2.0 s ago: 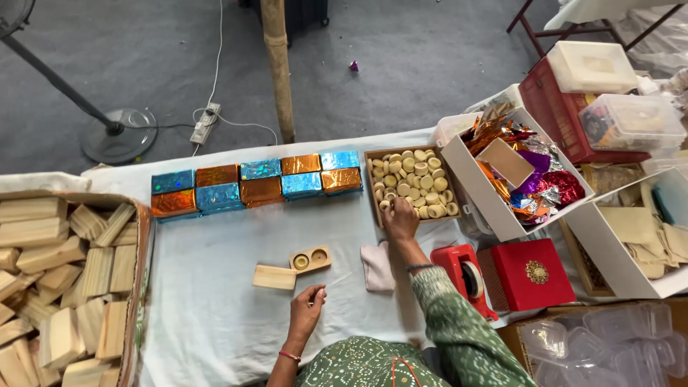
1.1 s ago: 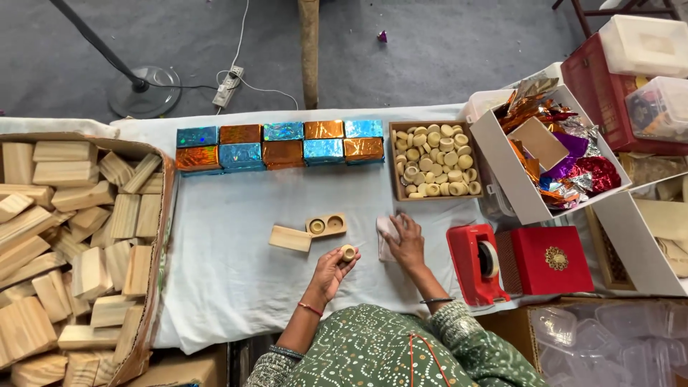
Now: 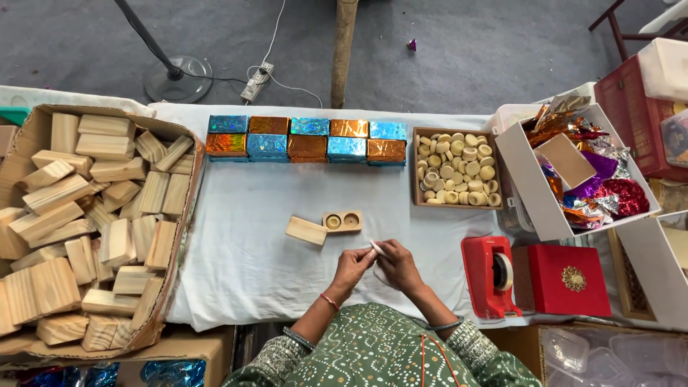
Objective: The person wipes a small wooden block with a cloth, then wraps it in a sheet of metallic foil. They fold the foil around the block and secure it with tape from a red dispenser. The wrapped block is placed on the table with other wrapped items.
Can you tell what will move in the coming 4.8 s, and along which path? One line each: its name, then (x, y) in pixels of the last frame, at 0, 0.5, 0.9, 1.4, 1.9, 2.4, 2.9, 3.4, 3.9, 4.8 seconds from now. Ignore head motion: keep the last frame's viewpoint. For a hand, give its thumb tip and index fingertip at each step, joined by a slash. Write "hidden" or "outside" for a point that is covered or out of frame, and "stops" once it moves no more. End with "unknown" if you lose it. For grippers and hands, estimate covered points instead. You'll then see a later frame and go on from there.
small round wooden cup: (367, 243) (368, 239) (371, 235) (371, 221) (378, 224) (371, 226) (372, 232) (378, 228) (375, 228) (372, 229)
pale pink cloth: (378, 252) (382, 259) (378, 242) (390, 247) (382, 249) (386, 244) (383, 246) (380, 250) (379, 244) (372, 266)
left hand: (374, 253)/(380, 255) (364, 236)/(374, 237) (367, 229)/(375, 236) (368, 221)/(376, 221) (378, 229)/(382, 223) (364, 223)/(375, 226) (375, 229)/(381, 233) (375, 231)/(378, 227) (373, 229)/(381, 224) (368, 229)/(376, 225)
right hand: (378, 258)/(374, 242) (384, 252)/(382, 236) (382, 246)/(374, 234) (393, 228)/(384, 220) (382, 231)/(379, 215) (391, 229)/(390, 221) (382, 245)/(377, 231) (383, 230)/(383, 216) (378, 244)/(379, 230) (377, 248)/(376, 231)

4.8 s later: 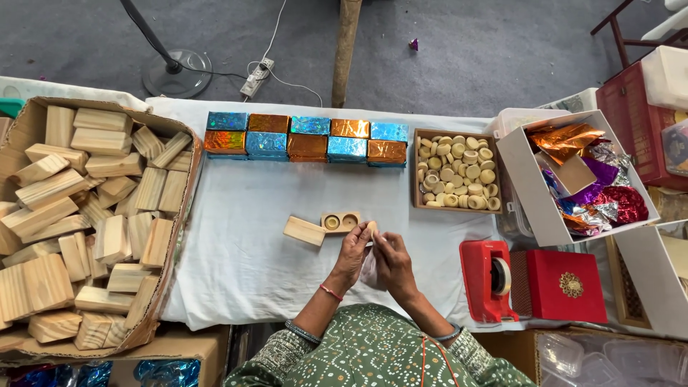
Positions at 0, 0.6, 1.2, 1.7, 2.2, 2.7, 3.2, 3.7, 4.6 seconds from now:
small round wooden cup: (372, 229) (380, 234) (381, 236) (382, 238) (379, 238) (376, 238) (375, 249) (377, 245) (378, 241)
pale pink cloth: (371, 267) (387, 257) (393, 256) (388, 261) (390, 270) (391, 256) (383, 265) stops
left hand: (368, 229)/(376, 225) (384, 246)/(382, 225) (388, 254)/(392, 239) (383, 248)/(383, 225) (372, 247)/(380, 229) (376, 248)/(379, 227) (369, 238)/(376, 243) (374, 242)/(382, 238) (376, 249)/(379, 234)
right hand: (377, 248)/(376, 231) (391, 233)/(387, 224) (394, 237)/(389, 226) (387, 243)/(390, 234) (387, 247)/(381, 242) (391, 239)/(389, 226) (382, 248)/(380, 235) (386, 246)/(384, 233) (386, 251)/(386, 239)

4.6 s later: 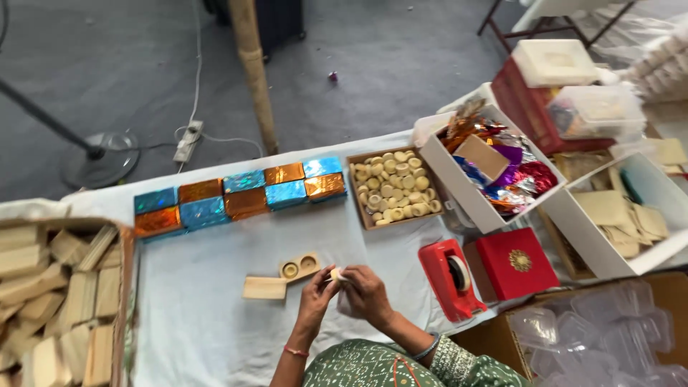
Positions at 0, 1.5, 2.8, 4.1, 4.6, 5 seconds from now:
small round wooden cup: (337, 274) (337, 285) (295, 291) (314, 283) (314, 277) (314, 272)
pale pink cloth: (347, 300) (353, 308) (325, 297) (338, 265) (337, 281) (343, 297)
left hand: (336, 282)/(337, 266) (331, 285)/(340, 284) (287, 289)/(293, 288) (308, 279)/(315, 278) (334, 284)/(334, 285) (318, 274)/(316, 278)
right hand: (345, 282)/(342, 271) (345, 285)/(341, 275) (339, 286)/(338, 272) (341, 276)/(337, 261) (337, 287)/(333, 272) (333, 295)/(335, 296)

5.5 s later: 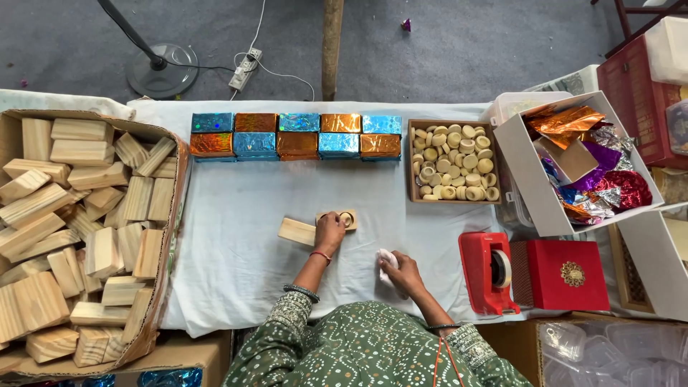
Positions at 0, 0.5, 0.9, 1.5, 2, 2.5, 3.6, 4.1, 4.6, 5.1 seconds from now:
pale pink cloth: (387, 266) (391, 255) (394, 225) (408, 231) (408, 231) (408, 231) (330, 224) (384, 231) (399, 245) (399, 245)
left hand: (345, 219)/(340, 220) (342, 228)/(339, 226) (306, 259)/(289, 248) (324, 223)/(300, 210) (341, 239)/(341, 213) (333, 240)/(325, 216) (328, 240)/(323, 219) (331, 241)/(327, 219) (335, 240)/(321, 216) (332, 234)/(321, 219)
right hand: (380, 260)/(385, 260) (386, 252)/(390, 248) (383, 237)/(387, 212) (353, 234)/(356, 207) (357, 234)/(358, 200) (356, 239)/(356, 213) (335, 240)/(331, 221) (381, 239)/(384, 226) (496, 192)/(493, 192) (563, 115)/(565, 124)

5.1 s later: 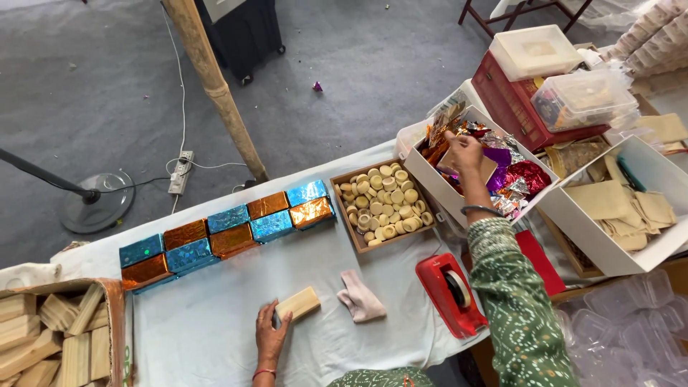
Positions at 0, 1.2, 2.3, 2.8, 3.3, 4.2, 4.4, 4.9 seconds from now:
orange and silver foil sheet: (443, 127) (445, 129) (453, 133) (438, 121) (440, 117) (350, 311) (366, 321) (342, 321)
left hand: (291, 312)/(276, 300) (291, 310)/(277, 300) (290, 310)/(277, 300) (290, 311)/(276, 300) (290, 312)/(276, 301) (332, 301)/(339, 294) (340, 312)/(343, 302) (311, 310)/(316, 309)
right hand: (450, 133)/(457, 139) (449, 141)/(447, 141) (463, 144)/(464, 143) (447, 113)/(447, 114) (449, 117)/(455, 121) (337, 327)/(335, 319) (342, 335)/(337, 329) (358, 311)/(373, 272)

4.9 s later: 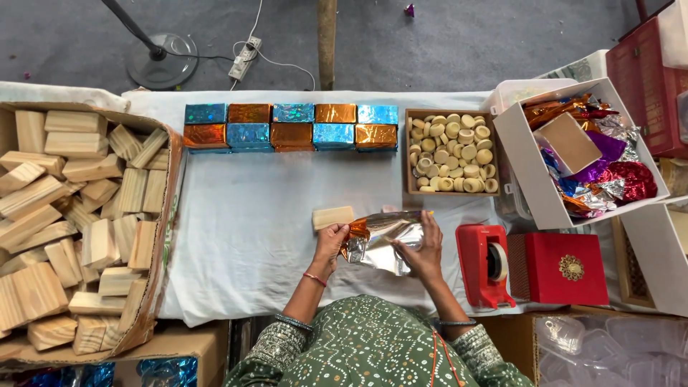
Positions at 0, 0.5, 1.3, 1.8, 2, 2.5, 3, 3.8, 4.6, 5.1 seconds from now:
wooden box with swivel lid: (332, 217) (332, 217) (332, 217) (332, 217) (332, 217) (332, 217) (339, 217) (375, 193) stops
orange and silver foil sheet: (382, 240) (370, 244) (358, 249) (350, 239) (346, 242) (333, 240) (319, 244) (324, 248) (329, 246) (331, 241)
left hand: (348, 226)/(352, 227) (330, 227)/(335, 228) (312, 234)/(320, 233) (304, 234)/(309, 234) (297, 232)/(304, 232) (295, 235)/(295, 233) (283, 235)/(280, 235) (290, 229)/(288, 233) (287, 233)/(286, 232) (288, 234)/(286, 230)
right hand: (394, 241)/(423, 211) (397, 237)/(398, 234) (389, 236)/(389, 235) (391, 228)/(387, 234) (384, 225)/(381, 223) (368, 225)/(372, 226) (360, 213)/(361, 202) (351, 251)/(339, 243) (324, 275)/(311, 265) (328, 266)/(317, 246)

